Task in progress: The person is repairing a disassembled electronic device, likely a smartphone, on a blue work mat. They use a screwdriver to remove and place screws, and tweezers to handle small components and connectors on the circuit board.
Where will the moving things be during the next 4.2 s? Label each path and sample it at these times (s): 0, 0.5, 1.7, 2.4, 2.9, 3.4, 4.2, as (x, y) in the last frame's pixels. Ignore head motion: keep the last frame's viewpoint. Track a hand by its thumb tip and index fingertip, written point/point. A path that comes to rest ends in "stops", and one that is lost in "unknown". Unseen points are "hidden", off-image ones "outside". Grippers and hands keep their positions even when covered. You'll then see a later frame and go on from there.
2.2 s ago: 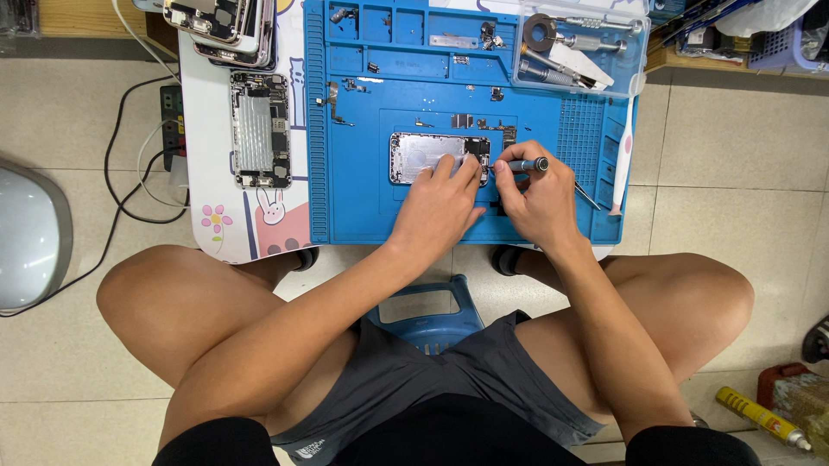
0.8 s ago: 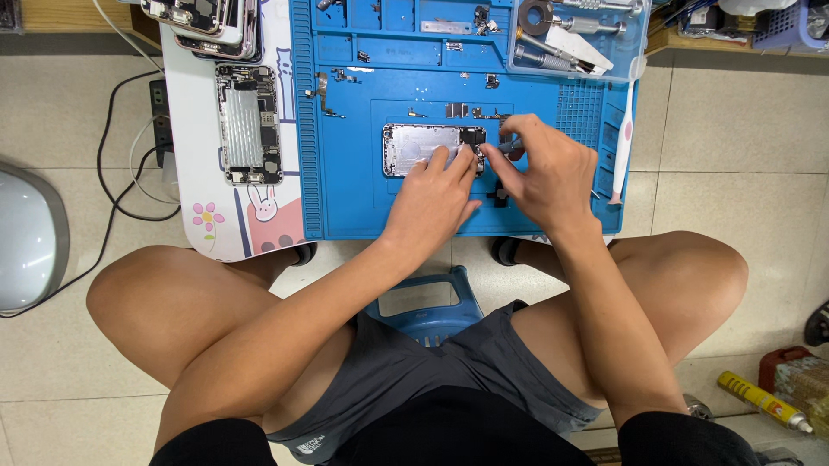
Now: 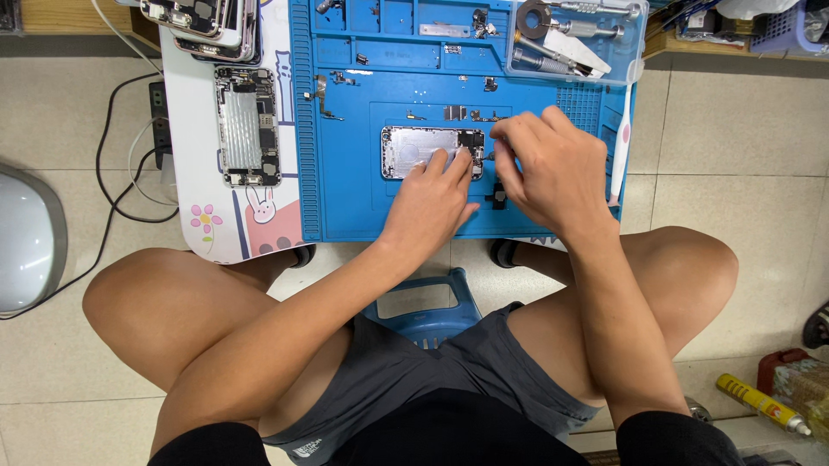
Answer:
right hand: (500, 137)/(496, 135) (498, 141)/(499, 137) (500, 150)/(503, 144) (499, 153)/(498, 147) (502, 149)/(501, 145) (495, 149)/(490, 142) (509, 146)/(509, 137)

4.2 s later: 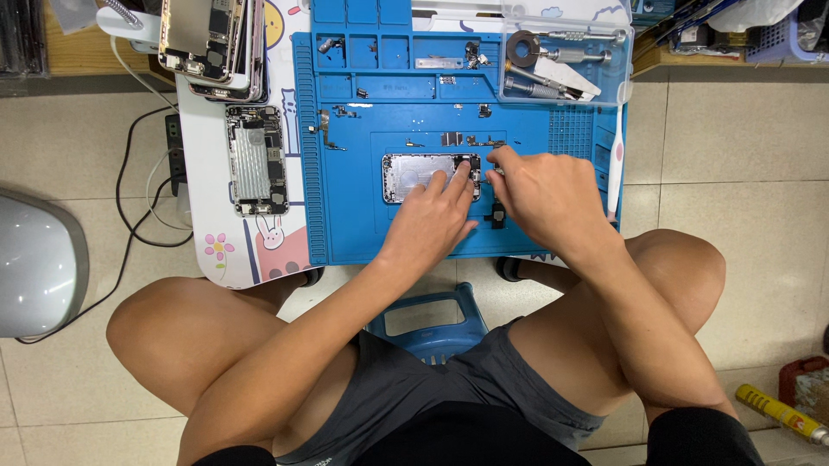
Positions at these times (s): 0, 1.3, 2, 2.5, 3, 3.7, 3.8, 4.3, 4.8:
blue precision screwdriver: hidden hidden (553, 162) (553, 147) (541, 155) (540, 158) (540, 158) (540, 156) (587, 75)
right hand: (502, 171)/(503, 162) (505, 175)/(508, 182) (559, 151)/(550, 153) (560, 143)/(550, 133) (544, 154)/(536, 144) (536, 155)/(533, 145) (537, 157)/(534, 146) (536, 153)/(533, 147) (585, 81)/(587, 62)

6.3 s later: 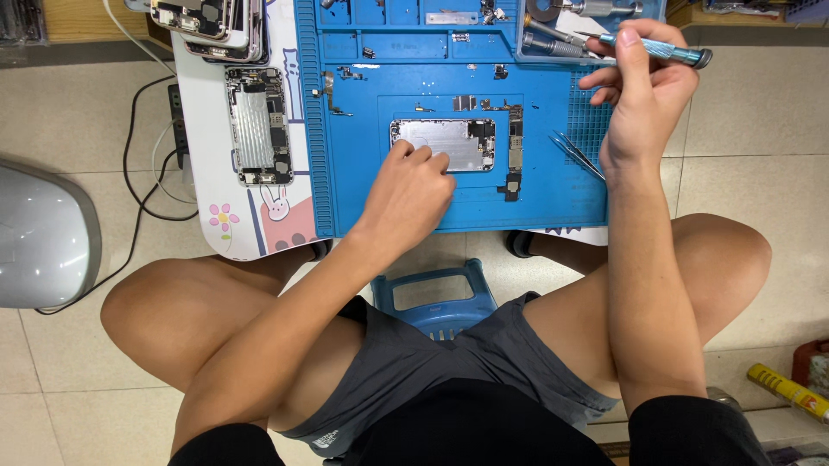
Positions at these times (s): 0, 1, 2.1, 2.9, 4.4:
blue precision screwdriver: (650, 48) (647, 53) (629, 61) (588, 80) (573, 109)
left hand: (435, 180)/(433, 199) (438, 184)/(441, 190) (443, 191)/(440, 197) (453, 101)/(454, 117) (483, 117)/(500, 124)
right hand: (625, 33)/(620, 29) (618, 37)/(610, 34) (597, 47)/(593, 45) (566, 69)/(553, 65) (541, 101)/(540, 106)

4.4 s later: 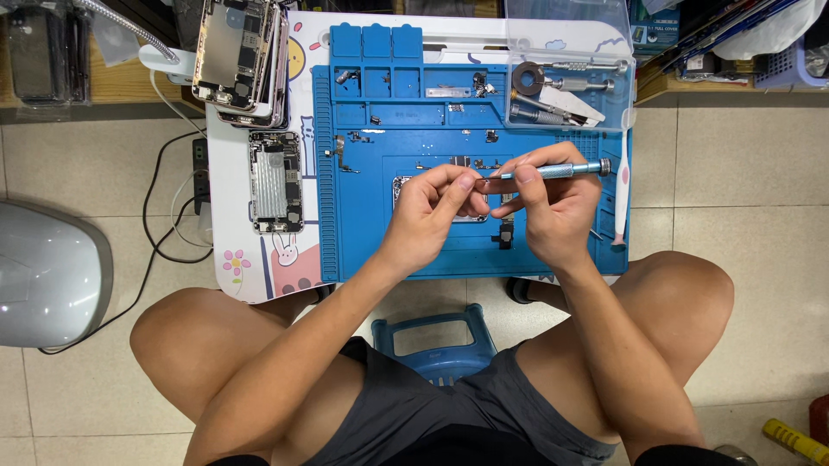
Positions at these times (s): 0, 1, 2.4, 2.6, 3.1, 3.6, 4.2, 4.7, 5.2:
blue precision screwdriver: (551, 172) (552, 170) (548, 170) (552, 171) (536, 178) (521, 190) (518, 190) (515, 192) (508, 194)
left hand: (473, 178)/(488, 182) (475, 179)/(491, 184) (472, 180)/(490, 178) (472, 180)/(491, 180) (482, 239)/(467, 211) (491, 247)/(473, 205) stops
right hand: (522, 166)/(522, 169) (520, 163)/(521, 169) (520, 164)/(519, 169) (519, 165)/(520, 170) (509, 173)/(514, 177) (495, 187)/(503, 188) (492, 190)/(499, 189) (489, 191)/(496, 191) (487, 192)/(492, 193)

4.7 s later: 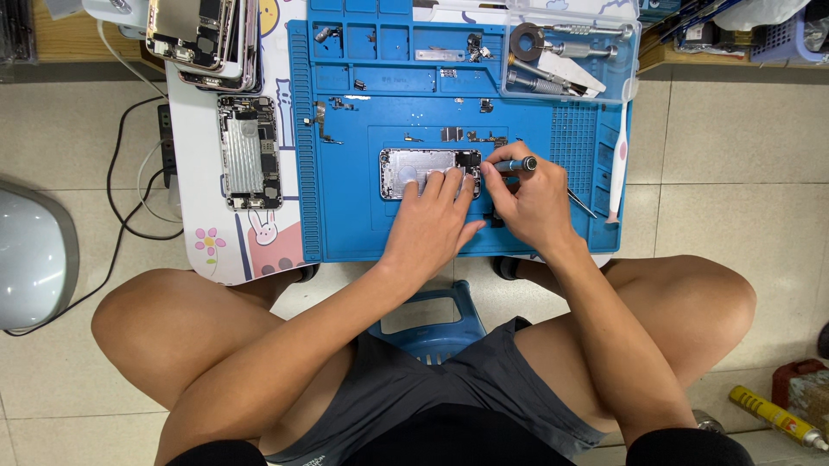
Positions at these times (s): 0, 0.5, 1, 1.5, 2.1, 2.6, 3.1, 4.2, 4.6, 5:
blue precision screwdriver: (512, 166) (504, 168) (498, 167) (495, 159) (489, 159) hidden hidden hidden hidden hidden
right hand: (484, 165)/(492, 164) (481, 166)/(487, 167) (480, 166)/(480, 165) (475, 157)/(492, 145) (482, 143)/(482, 139) (490, 147)/(488, 145) (487, 149)/(490, 146) (488, 157)/(497, 161) (489, 157)/(491, 154) (485, 155)/(488, 153)

